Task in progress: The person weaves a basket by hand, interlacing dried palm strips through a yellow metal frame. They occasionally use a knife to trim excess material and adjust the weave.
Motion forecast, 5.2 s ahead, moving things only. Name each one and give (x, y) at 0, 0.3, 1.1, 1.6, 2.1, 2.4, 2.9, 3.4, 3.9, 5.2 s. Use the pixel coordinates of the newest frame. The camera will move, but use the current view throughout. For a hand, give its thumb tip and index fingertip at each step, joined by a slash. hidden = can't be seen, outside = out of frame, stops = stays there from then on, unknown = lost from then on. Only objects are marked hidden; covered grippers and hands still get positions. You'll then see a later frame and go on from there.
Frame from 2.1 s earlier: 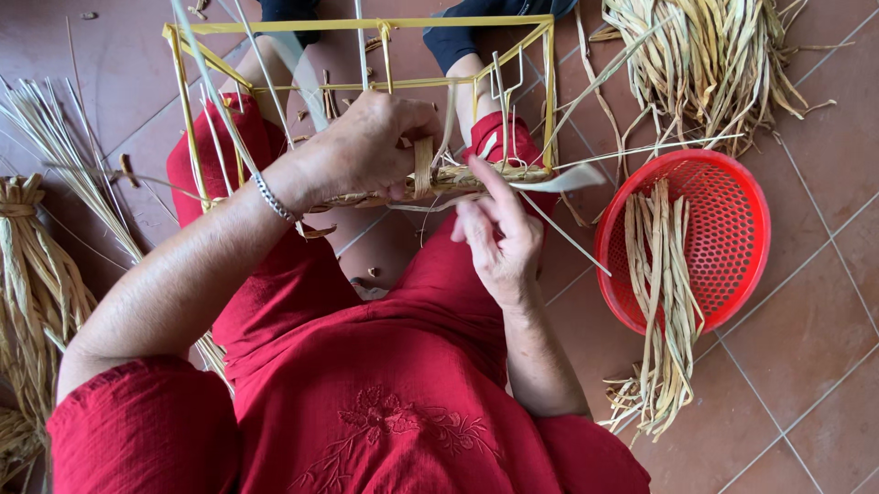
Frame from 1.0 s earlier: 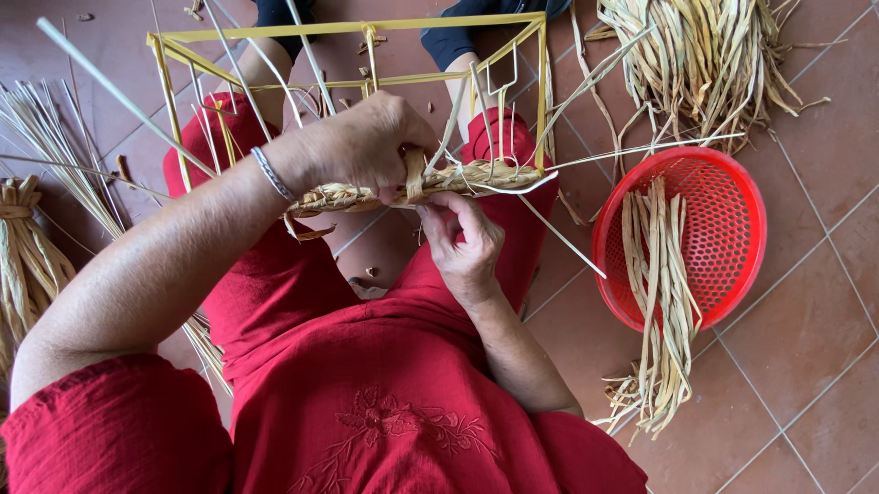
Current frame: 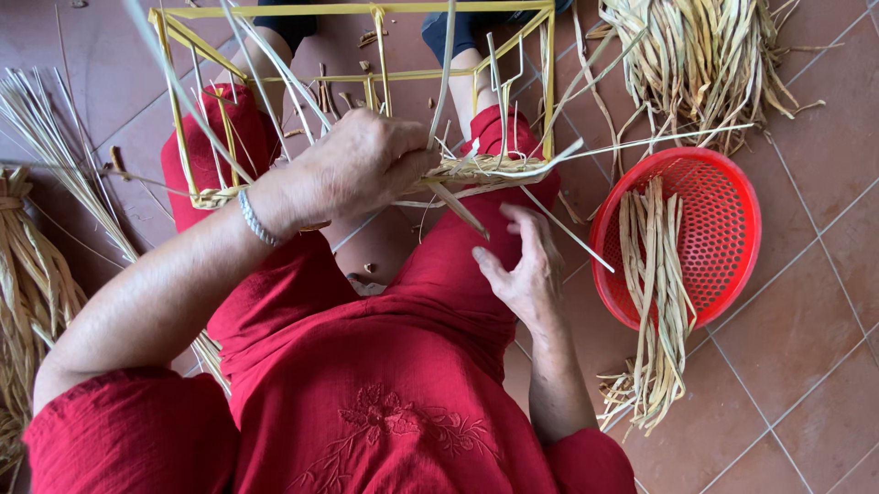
woven basket on yellow metal frame: (364, 121) (363, 125) (364, 116) (369, 123) (363, 118) (364, 119) (361, 119) (366, 126) (366, 122) (348, 113)
dried palm weaving strip: (456, 206) (436, 197) (448, 225) (447, 180) (420, 160) (421, 161) (433, 167) (426, 175) (453, 203) (429, 120)
left hand: (436, 156)/(423, 155) (417, 181)/(407, 169) (394, 146)/(409, 135) (417, 197)/(445, 177) (420, 158)/(431, 142) (416, 153)/(424, 144) (428, 151)/(438, 157) (420, 165)/(446, 150) (426, 191)/(428, 172) (412, 164)/(421, 155)
right hand: (487, 247)/(505, 220) (441, 213)/(453, 206) (457, 243)/(454, 223) (441, 200)/(443, 201) (436, 218)/(437, 187) (439, 213)/(438, 182) (434, 209)/(442, 186) (433, 200)/(444, 203) (477, 229)/(483, 230) (445, 186)/(435, 147)

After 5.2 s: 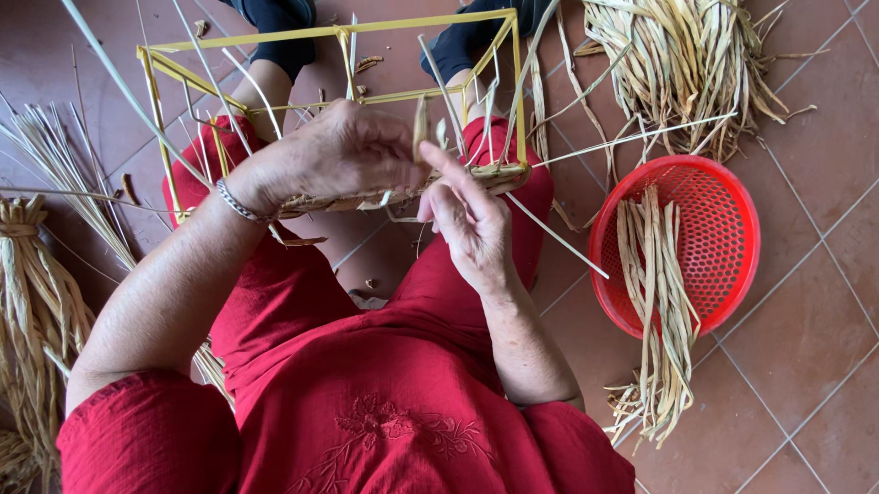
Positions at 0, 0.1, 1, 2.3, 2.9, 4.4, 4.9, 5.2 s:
woven basket on yellow metal frame: (343, 130) (343, 130) (338, 127) (338, 129) (349, 133) (371, 104) (360, 117) (338, 123)
dried palm weaving strip: (420, 134) (417, 138) (413, 161) (419, 182) (450, 206) hidden hidden hidden
left hand: (405, 177)/(414, 168) (415, 152)/(417, 142) (410, 141)/(427, 131) (413, 178)/(450, 163) (436, 165)/(423, 158) (184, 16)/(211, 54) (180, 37)/(208, 51) (141, 41)/(165, 66)
right hand: (437, 196)/(427, 160) (443, 210)/(425, 192) (430, 190)/(430, 204) (429, 197)/(442, 201) (466, 228)/(479, 233) (565, 80)/(571, 66) (534, 124)/(543, 100) (543, 136)/(545, 113)

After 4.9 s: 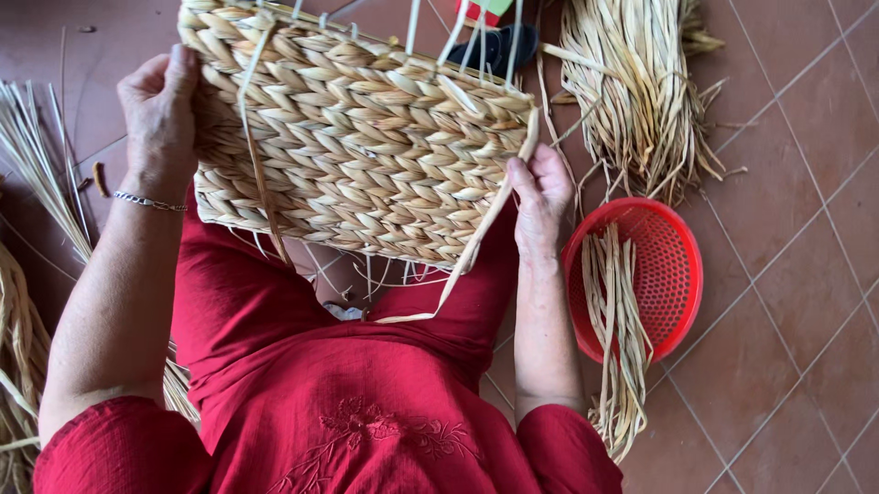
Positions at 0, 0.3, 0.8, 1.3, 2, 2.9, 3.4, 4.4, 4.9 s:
woven basket on yellow metal frame: (354, 137) (334, 141) (302, 147) (321, 153) (329, 143) (325, 130) (324, 130) (321, 135) (315, 130)
dark metal scissors: hidden hidden hidden hidden hidden (412, 250) (389, 241) (394, 240) (405, 234)
left hand: (186, 42)/(211, 58) (146, 40)/(166, 67) (117, 62)/(149, 78) (119, 93)/(124, 87) (354, 240)/(379, 210) (343, 209)/(345, 192) (343, 217)/(348, 198) (342, 217)/(347, 207) (335, 178)/(352, 164)
right hand: (514, 162)/(524, 141) (522, 173)/(525, 153) (563, 210)/(563, 209) (473, 309)/(476, 308) (459, 311)/(475, 306) (411, 269)/(414, 227) (389, 257)/(385, 208) (395, 260)/(389, 212) (394, 258)/(406, 211)

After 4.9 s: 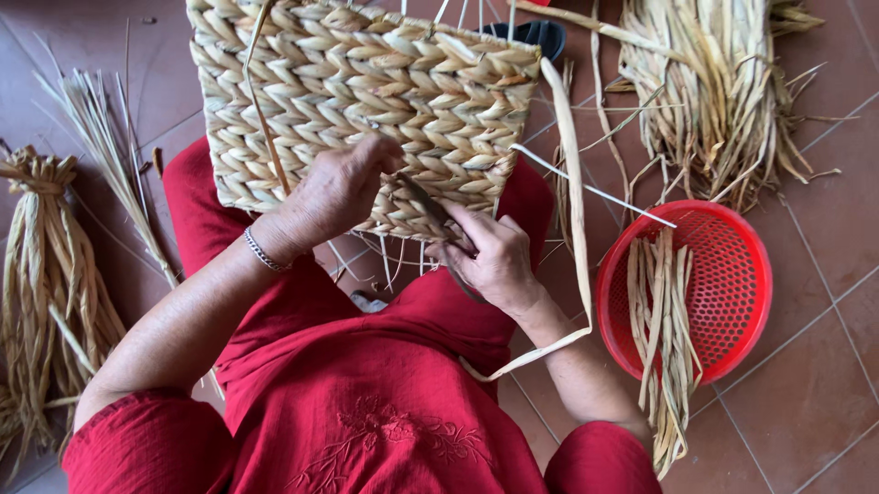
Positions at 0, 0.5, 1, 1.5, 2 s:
woven basket on yellow metal frame: (360, 117) (364, 113) (379, 117) stops
dark metal scissors: (445, 228) (485, 148) (486, 114) (491, 111) (483, 112)
left hand: (377, 167)/(395, 153) (474, 62)/(484, 54) (489, 18)/(489, 27) (486, 29)/(491, 35) (480, 38)/(488, 44)
right hand: (431, 252)/(447, 204) (463, 175)/(504, 125) (455, 137)/(504, 77) (457, 140)/(510, 80) (458, 130)/(502, 78)

